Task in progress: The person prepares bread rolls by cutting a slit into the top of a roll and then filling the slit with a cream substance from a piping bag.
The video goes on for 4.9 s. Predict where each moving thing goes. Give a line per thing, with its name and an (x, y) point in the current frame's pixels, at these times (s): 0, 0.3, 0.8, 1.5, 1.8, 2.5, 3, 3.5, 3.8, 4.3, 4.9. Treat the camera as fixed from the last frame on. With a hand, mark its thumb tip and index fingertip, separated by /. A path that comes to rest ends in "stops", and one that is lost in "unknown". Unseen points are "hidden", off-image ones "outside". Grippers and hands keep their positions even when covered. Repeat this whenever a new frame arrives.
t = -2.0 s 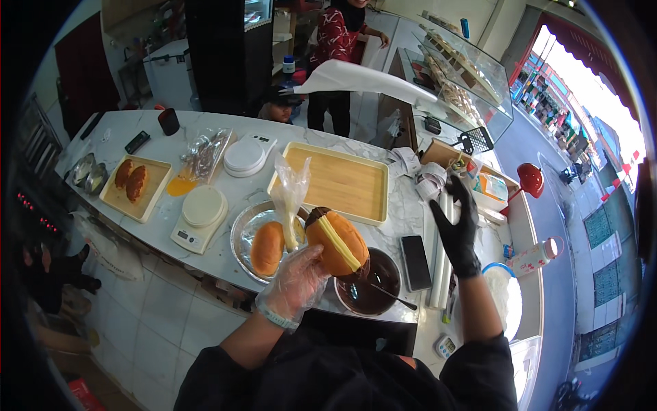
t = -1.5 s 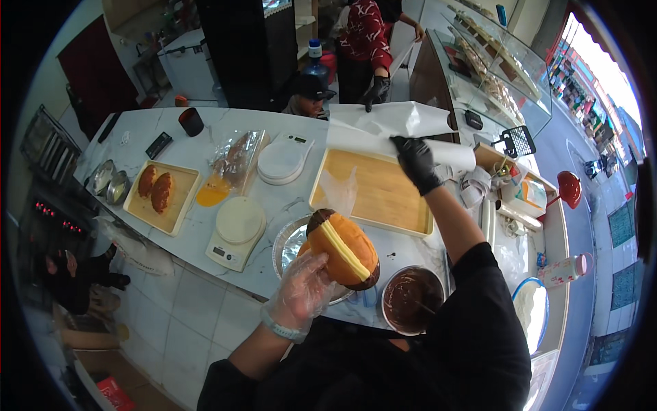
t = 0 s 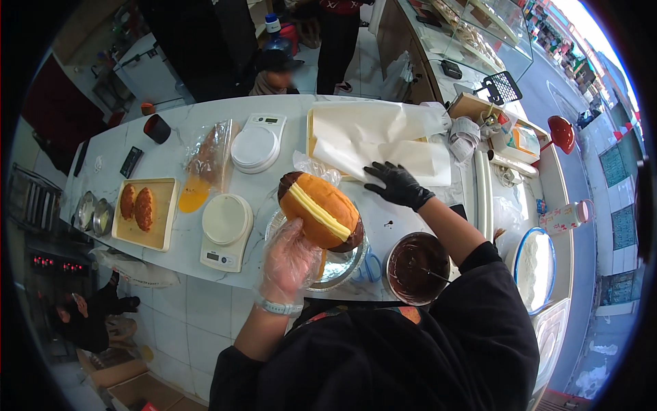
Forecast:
cream-filled bread roll with chocolate ends: (320, 212) (311, 212) (311, 213) (321, 200) (309, 203) (296, 204) (294, 205) (300, 208) (293, 208) (302, 217) (310, 231)
left hand: (294, 221)/(307, 208) (287, 220)/(300, 204) (286, 223)/(297, 210) (297, 206)/(308, 196) (285, 211)/(296, 203) (274, 214)/(285, 204) (270, 214)/(281, 201) (274, 217)/(284, 203) (268, 218)/(280, 202) (275, 226)/(289, 207) (286, 243)/(294, 223)
right hand: (370, 187)/(369, 169) (353, 158)/(355, 136) (341, 170)/(337, 145) (384, 146)/(380, 144) (357, 124)/(356, 120) (337, 145)/(341, 110) (319, 155)/(325, 126) (323, 161)/(327, 122) (344, 145)/(342, 125) (361, 172)/(356, 162) (364, 177)/(363, 156)

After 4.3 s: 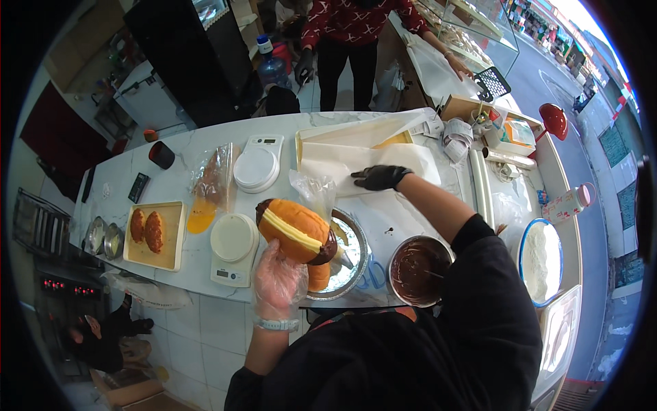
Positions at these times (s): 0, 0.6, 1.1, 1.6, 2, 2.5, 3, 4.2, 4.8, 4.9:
cream-filled bread roll with chocolate ends: (296, 231) (304, 243) (308, 245) (327, 241) (327, 240) (322, 240) (311, 245) (301, 247) (303, 253) (305, 253)
white parchment paper sheet with a slit: (368, 154) (369, 156) (375, 152) (377, 160) (377, 160) (377, 160) (377, 160) (370, 160) (365, 113) (374, 133)
left hand: (271, 241)/(283, 223) (281, 256)/(289, 237) (283, 260)/(292, 239) (302, 254)/(311, 237) (302, 251)/(312, 236) (296, 253)/(307, 236) (288, 260)/(297, 241) (281, 260)/(290, 244) (282, 269)/(288, 248) (284, 269)/(290, 248)
right hand: (355, 184)/(350, 176) (359, 189)/(356, 168) (365, 183)/(362, 174) (399, 195)/(398, 187) (400, 193)/(399, 186) (400, 194)/(400, 186) (386, 173)/(386, 167) (356, 139)/(351, 128) (374, 143)/(359, 134) (372, 164)/(358, 157)

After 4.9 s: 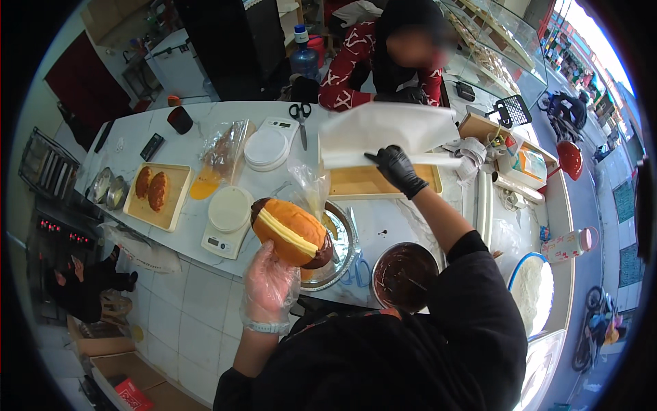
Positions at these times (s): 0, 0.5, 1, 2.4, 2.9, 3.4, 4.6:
cream-filled bread roll with chocolate ends: (292, 233) (291, 235) hidden (315, 234) (313, 238) (294, 244) (293, 245)
white parchment paper sheet with a slit: (388, 136) (388, 158) (386, 163) (389, 152) (385, 151) (385, 155) (389, 165)
right hand: (380, 165)/(367, 155) (367, 186)/(363, 172) (361, 194)/(364, 165) (407, 180)/(408, 154) (376, 157)/(368, 147) (372, 154)/(364, 142) (388, 188)/(384, 177)

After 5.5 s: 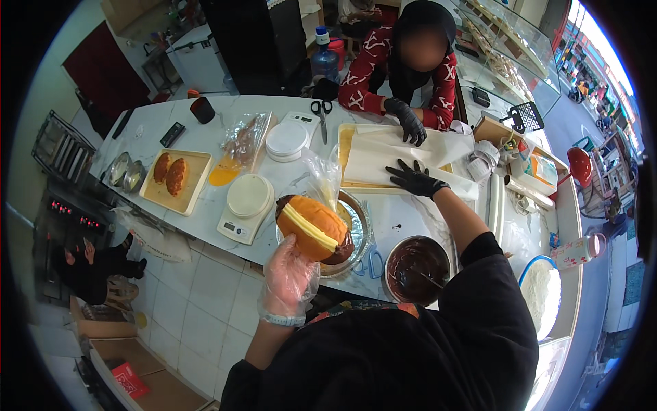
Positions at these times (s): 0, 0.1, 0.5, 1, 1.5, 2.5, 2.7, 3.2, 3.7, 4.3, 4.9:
cream-filled bread roll with chocolate ends: (313, 228) (313, 228) (315, 228) (314, 227) (322, 228) (373, 229) (378, 230) (371, 229) (365, 227) (402, 242) (410, 249)
right hand: (394, 191)/(386, 177) (381, 189)/(379, 170) (377, 184)/(376, 165) (402, 190)/(400, 183) (451, 192)/(451, 181) (479, 229)/(476, 222) (484, 228)/(481, 222) (471, 235)/(467, 225) (462, 239)/(460, 231) (432, 228)/(414, 226) (424, 241)/(413, 244)

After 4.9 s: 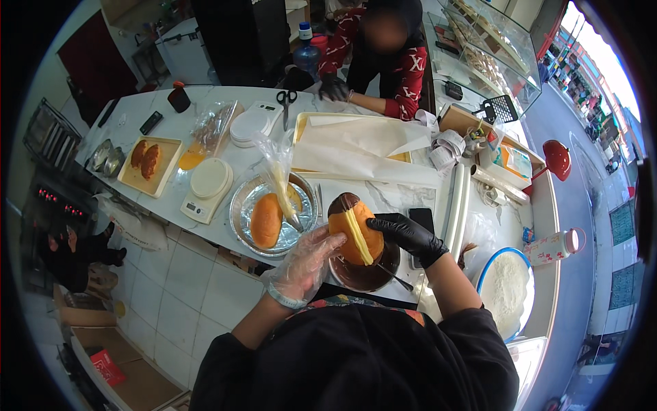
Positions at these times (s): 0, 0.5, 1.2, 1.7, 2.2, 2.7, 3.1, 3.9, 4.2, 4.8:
cream-filled bread roll with chocolate ends: (355, 229) (358, 227) (374, 223) (392, 225) (390, 225) (390, 229) (391, 231) (391, 228) (396, 229) (408, 230)
left hand: (342, 237)/(346, 226) (333, 234)/(339, 226) (305, 223)/(332, 224) (301, 229)/(326, 228) (299, 231)/(321, 230) (300, 232)/(321, 230) (306, 230)/(324, 230) (307, 225)/(326, 226) (295, 197)/(312, 195) (334, 174)/(334, 174)
right hand: (371, 222)/(362, 226) (374, 217)/(364, 223) (395, 210)/(379, 215) (414, 217)/(397, 216) stops

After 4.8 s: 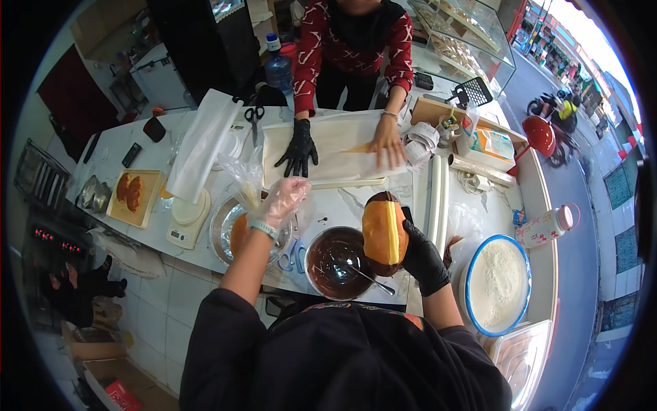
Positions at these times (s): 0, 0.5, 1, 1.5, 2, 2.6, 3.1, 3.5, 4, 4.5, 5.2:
cream-filled bread roll with chocolate ends: (384, 233) (393, 235) (400, 236) (385, 243) (378, 256) (394, 266) (437, 290) (440, 302) (432, 289) (426, 265) (413, 254)
white parchment paper sheet with a slit: (331, 150) (327, 151) (336, 152) (335, 152) (335, 153) (290, 106) (288, 69) (311, 117) (313, 149) (306, 152) (306, 152)
left hand: (307, 185)/(307, 185) (269, 170)/(263, 171) (262, 156)/(262, 157) (275, 138)/(274, 142) (285, 124)/(285, 121) (269, 47)/(277, 42) outside (342, 58)/(345, 60) (332, 82)/(337, 65) (277, 141)/(280, 125) (256, 205)/(255, 192)
right hand: (408, 221)/(389, 218) (416, 227)/(397, 224) (422, 228)/(404, 225) (408, 238)/(392, 233) (403, 256)/(389, 247) (418, 271)/(407, 254) (444, 300)/(453, 283) (451, 315)/(454, 298) (442, 301)/(447, 284) (449, 270)/(438, 252) (437, 253)/(425, 239)

